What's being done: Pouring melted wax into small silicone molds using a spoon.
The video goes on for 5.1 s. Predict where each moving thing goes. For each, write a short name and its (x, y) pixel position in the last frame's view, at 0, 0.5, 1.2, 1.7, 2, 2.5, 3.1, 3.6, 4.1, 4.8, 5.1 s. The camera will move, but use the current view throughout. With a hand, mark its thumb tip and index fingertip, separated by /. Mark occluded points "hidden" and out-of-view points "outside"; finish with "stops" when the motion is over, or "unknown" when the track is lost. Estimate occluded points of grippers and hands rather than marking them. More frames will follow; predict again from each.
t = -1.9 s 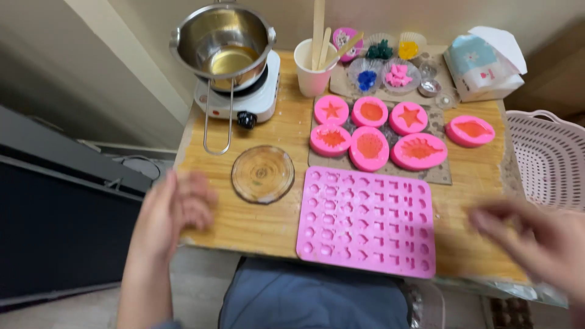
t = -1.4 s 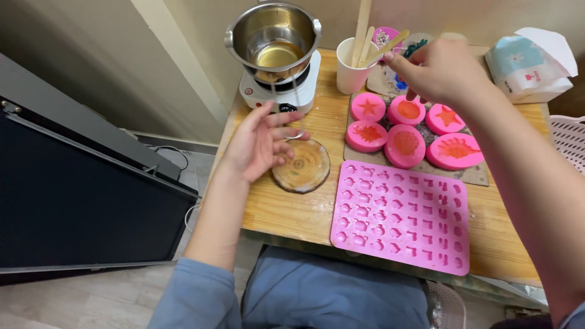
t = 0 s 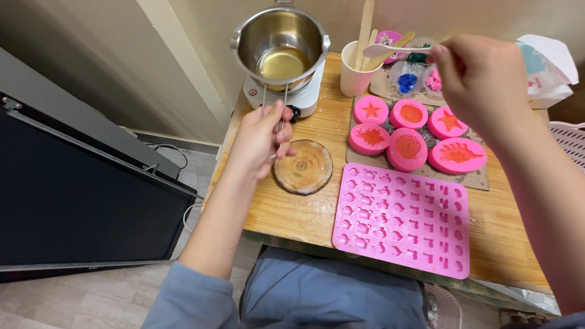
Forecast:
steel melting pot with wire handle: (281, 50) (286, 119) (298, 158) (301, 156) (301, 155) (306, 157) stops
white plastic spoon: (404, 50) (348, 112) (327, 170) (334, 167) (336, 155) (342, 166) (339, 170) (353, 163) (397, 180) (400, 197) (398, 202)
left hand: (279, 101)/(286, 120) (275, 188)/(275, 207) (289, 230)/(290, 246) (293, 233)/(293, 249) (293, 233)/(295, 249) (298, 234)/(299, 249) (302, 235)/(303, 252) (300, 234)/(302, 250) (297, 233)/(299, 248) stops
right hand: (439, 50)/(441, 60) (388, 116)/(390, 112) (346, 172)/(356, 172) (359, 173)/(370, 174) (361, 164)/(369, 164) (372, 163)/(374, 170) (372, 161)/(370, 176) (393, 154)/(390, 172) (448, 178)/(439, 185) (437, 207)/(437, 211) (431, 219)/(438, 220)

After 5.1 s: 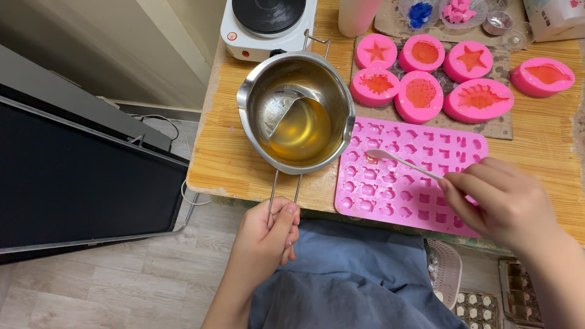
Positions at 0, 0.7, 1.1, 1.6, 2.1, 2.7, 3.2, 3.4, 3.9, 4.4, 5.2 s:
white plastic spoon: (407, 164) (384, 137) (347, 128) (343, 137) (380, 133) (410, 154) (408, 163) (409, 163) (387, 133) (345, 130) (375, 131)
right hand: (446, 182)/(454, 182) (433, 139)/(432, 149) (380, 121)/(385, 131) (382, 122)/(383, 146) (429, 122)/(425, 142) (452, 158)/(448, 167) (444, 179)/(450, 180) (444, 180)/(451, 181) (437, 141)/(437, 150) (375, 122)/(380, 132) (424, 119)/(422, 142)

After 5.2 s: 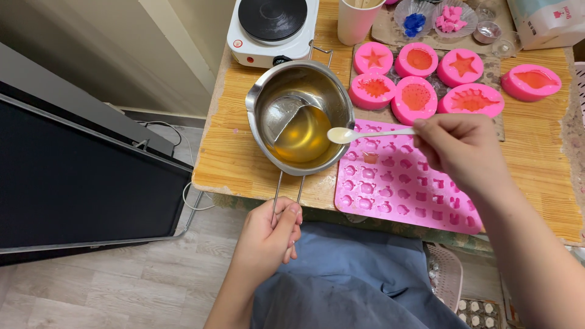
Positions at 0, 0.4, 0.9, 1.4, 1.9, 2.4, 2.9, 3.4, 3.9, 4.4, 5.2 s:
white plastic spoon: (374, 134) (411, 142) (408, 146) (409, 149) (360, 129) (340, 140) (352, 137) (413, 139) (406, 142) (406, 148) (352, 129)
right hand: (420, 122)/(419, 145) (456, 136)/(450, 155) (447, 150)/(445, 157) (448, 160)/(453, 166) (399, 128)/(402, 138) (371, 129)/(374, 143) (394, 123)/(395, 146) (461, 131)/(455, 152) (442, 149)/(444, 156) (438, 162)/(445, 165) (385, 127)/(389, 137)

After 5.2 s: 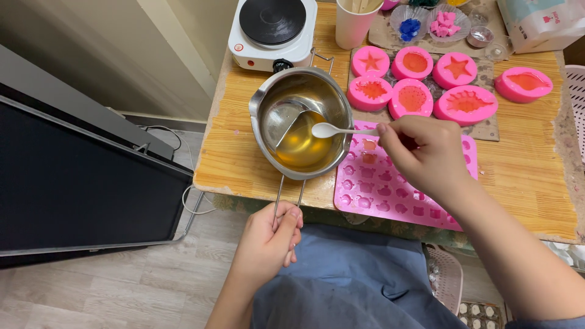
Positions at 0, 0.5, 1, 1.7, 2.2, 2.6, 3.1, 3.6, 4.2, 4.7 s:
white plastic spoon: (349, 131) (337, 147) (371, 142) (404, 172) (399, 180) (403, 166) (347, 145) (332, 149) (336, 147) (376, 150)
right hand: (382, 129)/(386, 138) (371, 134)/(374, 153) (417, 131)/(416, 152) (445, 175)/(440, 186) (433, 196)/(438, 193) (445, 184)/(442, 188) (379, 147)/(381, 155) (363, 142)/(365, 158) (371, 138)/(373, 157) (418, 144)/(417, 164)

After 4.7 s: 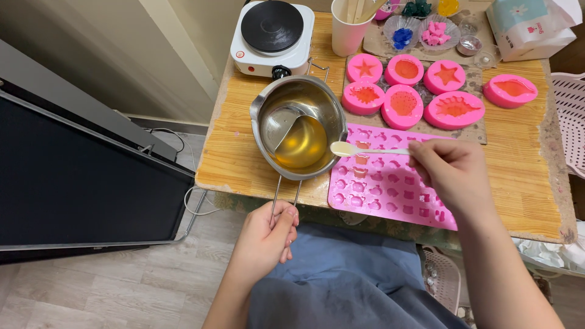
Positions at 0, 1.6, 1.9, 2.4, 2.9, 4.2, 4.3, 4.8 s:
white plastic spoon: (373, 151) (387, 165) (351, 142) (336, 151) (339, 148) (393, 193) (391, 194) (390, 199)
right hand: (414, 145)/(413, 165) (429, 173)/(425, 182) (382, 147)/(387, 154) (361, 146)/(364, 158) (375, 139)/(378, 160) (429, 203)/(430, 210) (426, 207)/(428, 212) (421, 215)/(428, 217)

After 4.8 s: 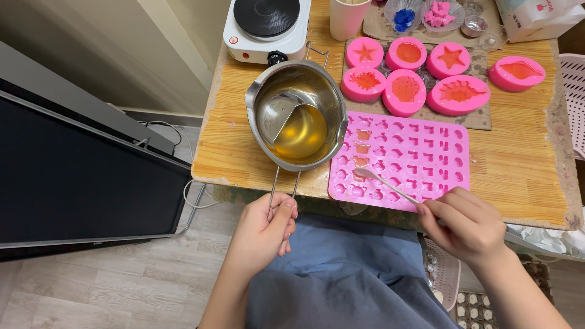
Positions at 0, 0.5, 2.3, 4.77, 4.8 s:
white plastic spoon: (389, 186) (370, 140) (386, 153) (330, 144) (330, 145)
right hand: (422, 201)/(429, 203) (412, 150)/(414, 159) (431, 146)/(427, 166) (361, 131)/(362, 148) (361, 131)/(362, 148)

